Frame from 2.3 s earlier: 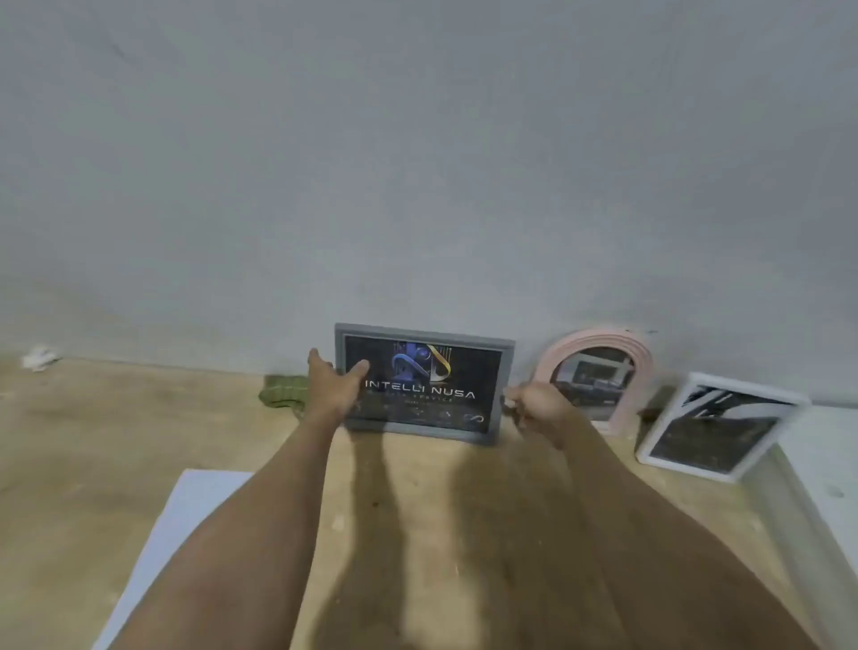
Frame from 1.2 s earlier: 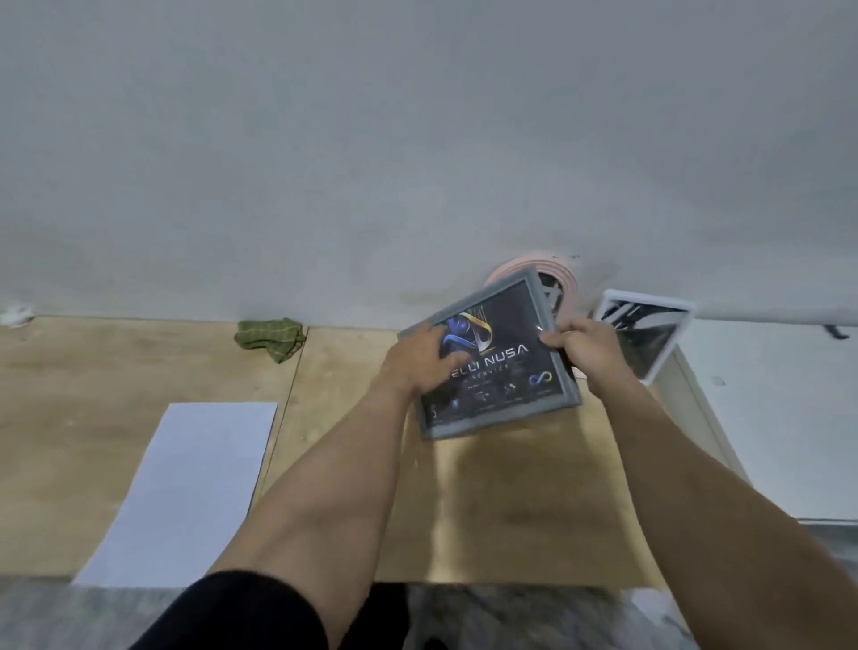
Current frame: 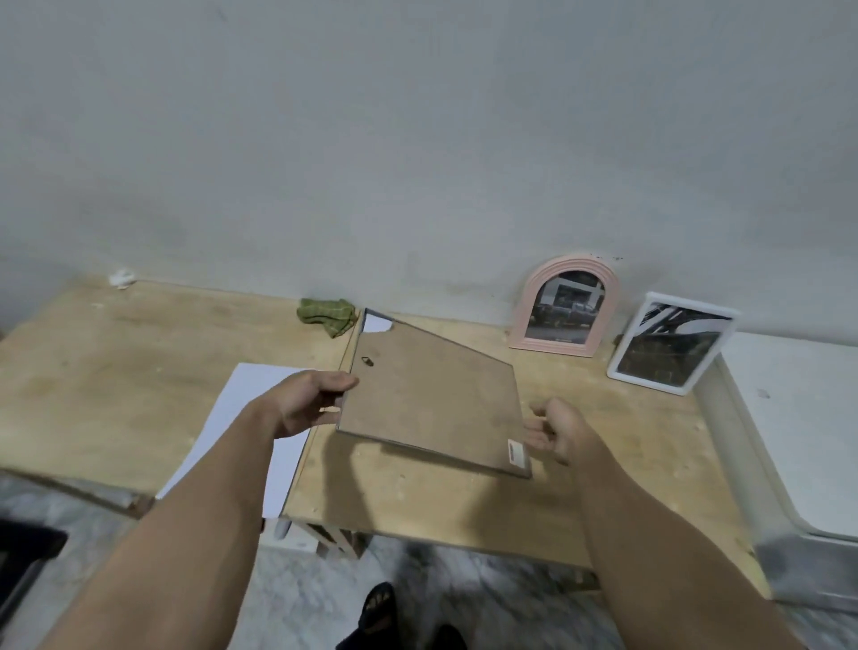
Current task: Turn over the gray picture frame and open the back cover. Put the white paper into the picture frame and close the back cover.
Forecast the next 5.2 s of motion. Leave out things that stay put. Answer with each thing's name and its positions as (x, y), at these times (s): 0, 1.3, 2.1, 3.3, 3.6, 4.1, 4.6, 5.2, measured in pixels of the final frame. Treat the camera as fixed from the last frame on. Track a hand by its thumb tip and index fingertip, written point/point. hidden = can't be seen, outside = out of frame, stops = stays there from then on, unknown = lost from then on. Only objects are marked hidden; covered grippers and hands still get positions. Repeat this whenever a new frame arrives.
gray picture frame: (436, 394) (417, 460) stops
brown back cover board: (436, 394) (419, 454) (421, 456) (586, 449) (615, 473) (615, 490) stops
left hand: (356, 385)/(364, 388) (374, 408)/(371, 399) (389, 383)/(365, 400) (488, 430)/(494, 421) (533, 459)/(534, 452) (529, 451)/(531, 454) (375, 439)/(363, 434) (365, 429)/(357, 437)
right hand: (541, 414)/(533, 411) (467, 512)/(507, 475) (463, 519)/(509, 474) (689, 479)/(679, 479) (714, 503)/(704, 508) (703, 499)/(693, 504) (508, 463)/(508, 465) (475, 470)/(484, 473)

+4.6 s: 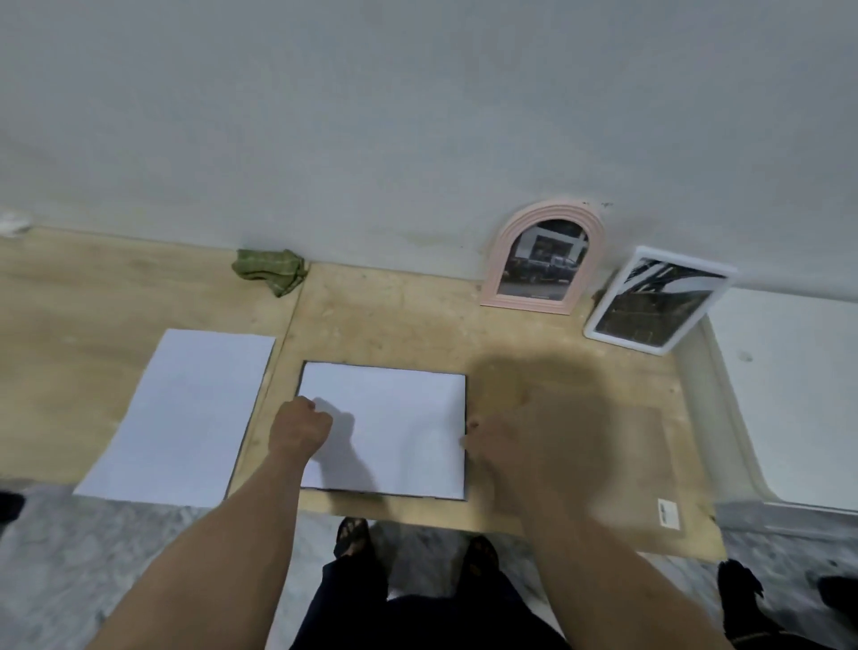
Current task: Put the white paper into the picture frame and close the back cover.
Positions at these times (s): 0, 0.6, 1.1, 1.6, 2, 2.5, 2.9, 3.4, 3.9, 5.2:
paper with black logo print and white back: (383, 429) (370, 426) (372, 424) (361, 408) (323, 394) (162, 394) (73, 381) (59, 393) stops
white paper with blue logo: (185, 415) (185, 415) (185, 415) (185, 415) (185, 415) (185, 415) (185, 415) (185, 415) (209, 412) (369, 391)
left hand: (322, 418)/(311, 410) (311, 407)/(301, 417) (305, 414)/(302, 411) (280, 400)/(287, 400) (231, 424)/(221, 423) (56, 469)/(54, 469) outside outside (108, 483)/(89, 499) (269, 385)/(266, 385)
right hand: (469, 441)/(469, 443) (434, 448)/(444, 448) (442, 445)/(447, 449) (437, 401)/(433, 409) (405, 362)/(414, 378) (217, 331)/(218, 333) (104, 301)/(102, 306) (95, 315)/(97, 304) (193, 334)/(202, 327) (435, 371)/(443, 376)

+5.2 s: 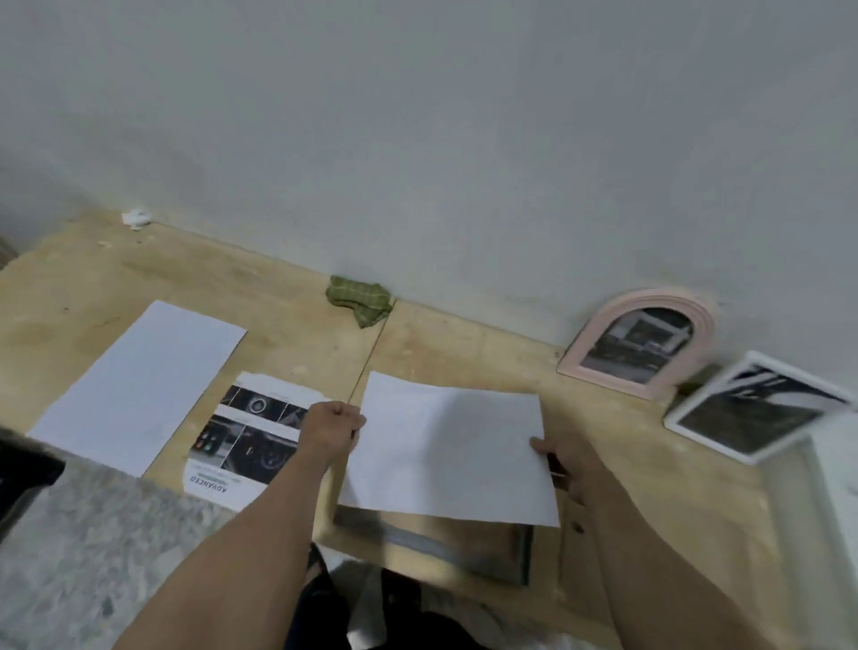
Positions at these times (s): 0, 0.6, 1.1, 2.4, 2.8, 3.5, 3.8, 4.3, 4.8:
brown back cover board: (664, 556) (664, 556) (664, 556) (664, 556) (660, 567) (652, 540) (497, 466) (441, 481) (446, 491)
white paper with blue logo: (449, 449) (445, 491) (442, 486) (450, 497) (450, 497) (450, 497) (450, 497) hidden hidden
left hand: (359, 425)/(358, 425) (372, 445)/(375, 442) (366, 425)/(370, 437) (471, 426)/(470, 417) (598, 514)/(594, 526) (556, 491)/(570, 489) (405, 441)/(414, 436) (358, 450)/(360, 441) (359, 462)/(361, 455)
right hand: (526, 445)/(531, 451) (527, 499)/(532, 501) (534, 488)/(549, 489) (549, 488)/(566, 465) (722, 597)/(739, 593) (747, 625)/(751, 626) (588, 522)/(589, 512) (537, 542)/(529, 530) (540, 551)/(529, 539)

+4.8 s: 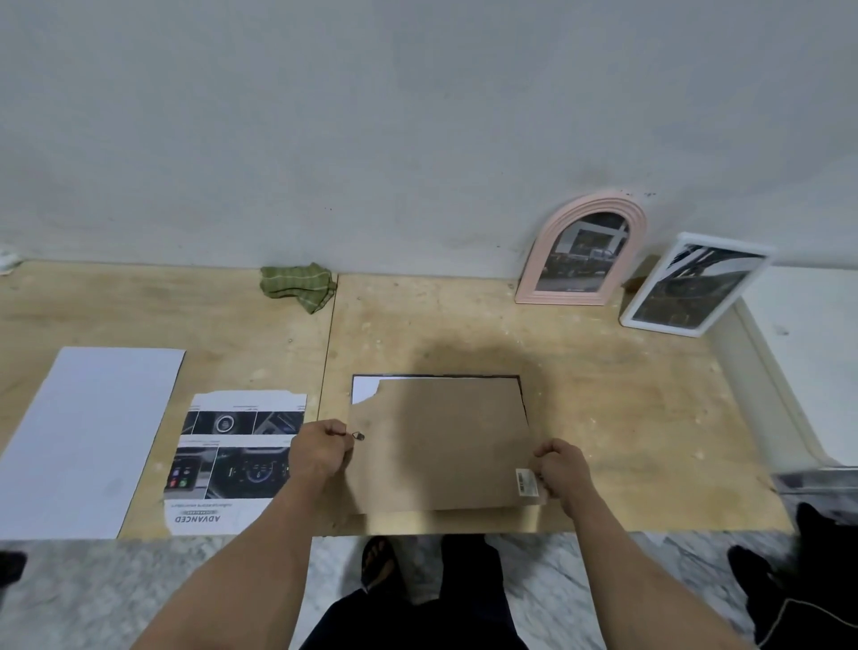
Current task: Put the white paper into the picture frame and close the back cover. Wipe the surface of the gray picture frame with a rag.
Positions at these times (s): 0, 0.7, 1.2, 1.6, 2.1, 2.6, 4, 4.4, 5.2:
gray picture frame: (438, 441) (444, 443) (431, 429) (438, 420) (435, 427) (444, 358) (241, 412) (250, 412) (256, 400)
brown back cover board: (442, 444) (447, 442) (432, 430) (438, 422) (435, 430) (445, 359) hidden hidden hidden
white paper with blue logo: hidden hidden hidden hidden hidden hidden (240, 415) (248, 411) (254, 398)
green checked rag: (298, 284) (298, 284) (298, 284) (298, 284) (298, 284) (298, 284) (298, 284) (298, 284) (313, 267)
left hand: (349, 445)/(349, 437) (350, 443)/(342, 433) (340, 426)/(345, 432) (360, 459)/(363, 445) (355, 467)/(355, 459) (355, 384)/(350, 386) (78, 456)/(98, 465) (149, 421)/(156, 432) (159, 396)/(165, 410)
right hand: (543, 467)/(531, 460) (530, 448)/(527, 445) (511, 470)/(506, 446) (503, 477)/(506, 449) (504, 467)/(511, 453) (519, 338)/(518, 353) (359, 326)/(363, 354) (319, 297)/(336, 281) (324, 266)/(315, 262)

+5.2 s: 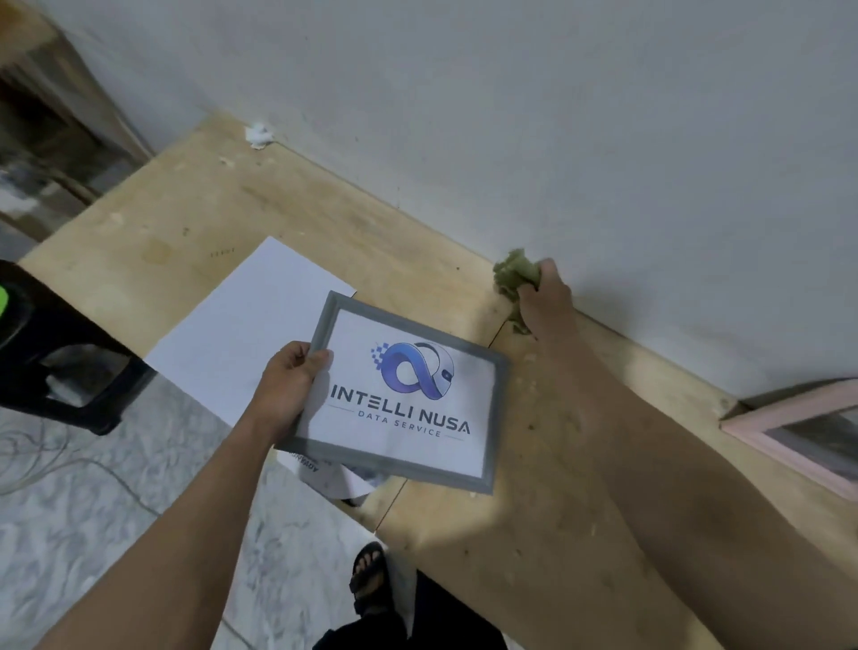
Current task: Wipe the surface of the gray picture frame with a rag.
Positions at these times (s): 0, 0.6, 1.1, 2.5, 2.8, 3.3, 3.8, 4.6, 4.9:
gray picture frame: (399, 393) (408, 422) (426, 440) (450, 445) (449, 439) (456, 444) (484, 414) (337, 324) (223, 325)
white paper with blue logo: (399, 393) (408, 422) (426, 440) (450, 445) (449, 439) (456, 444) (484, 414) (337, 324) (223, 325)
green checked rag: (517, 281) (450, 471) (432, 392) (403, 397) (425, 488) (499, 444) (392, 410) (50, 512) outside
left hand: (326, 347)/(325, 362) (330, 380)/(324, 397) (352, 388)/(342, 404) (368, 387)/(375, 405) (365, 387)/(365, 411) (395, 407)/(395, 397) (371, 357)/(391, 353) outside outside
right hand: (534, 290)/(524, 280) (469, 509)/(440, 459) (433, 421)/(412, 385) (374, 428)/(371, 392) (428, 480)/(419, 477) (504, 433)/(520, 400) (392, 427)/(369, 365) (174, 486)/outside unknown

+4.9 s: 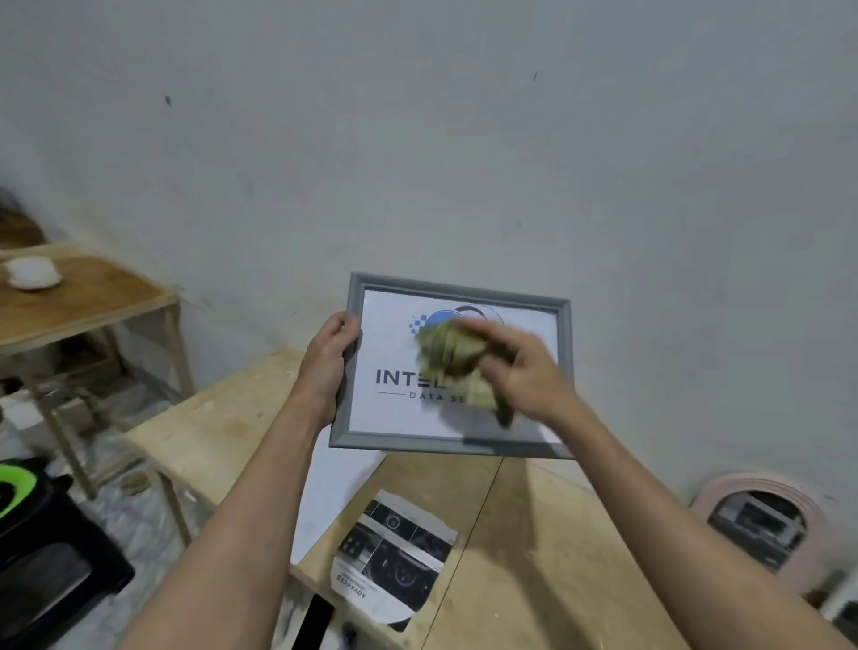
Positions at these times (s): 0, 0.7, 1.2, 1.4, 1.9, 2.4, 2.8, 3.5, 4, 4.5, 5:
gray picture frame: (457, 366) (447, 354) (410, 346) (427, 331) (424, 348) (478, 372) (443, 355) (421, 381) (402, 368) (425, 369) (414, 383)
white paper with blue logo: (457, 366) (447, 354) (410, 346) (427, 331) (424, 348) (478, 372) (443, 355) (421, 381) (402, 368) (425, 369) (414, 383)
green checked rag: (459, 359) (485, 276) (480, 348) (494, 261) (418, 403) (395, 291) (491, 288) (486, 334) (335, 416) (428, 317) (453, 420)
left hand: (361, 319)/(368, 327) (343, 307)/(345, 324) (310, 301)/(321, 308) (317, 291)/(324, 305) (334, 310)/(345, 319) (373, 315)/(388, 315) (338, 316)/(348, 324) (323, 344)/(332, 351) (303, 338)/(311, 342) (332, 335)/(339, 342) (347, 360)/(354, 362)
right hand: (490, 368)/(451, 323) (520, 294)/(485, 251) (510, 339)/(476, 305) (530, 275)/(497, 248) (431, 431)/(401, 404) (388, 297)/(378, 254) (507, 315)/(492, 262) (502, 338)/(483, 295) (353, 439)/(307, 420) (435, 351)/(402, 326) (455, 412)/(442, 394)

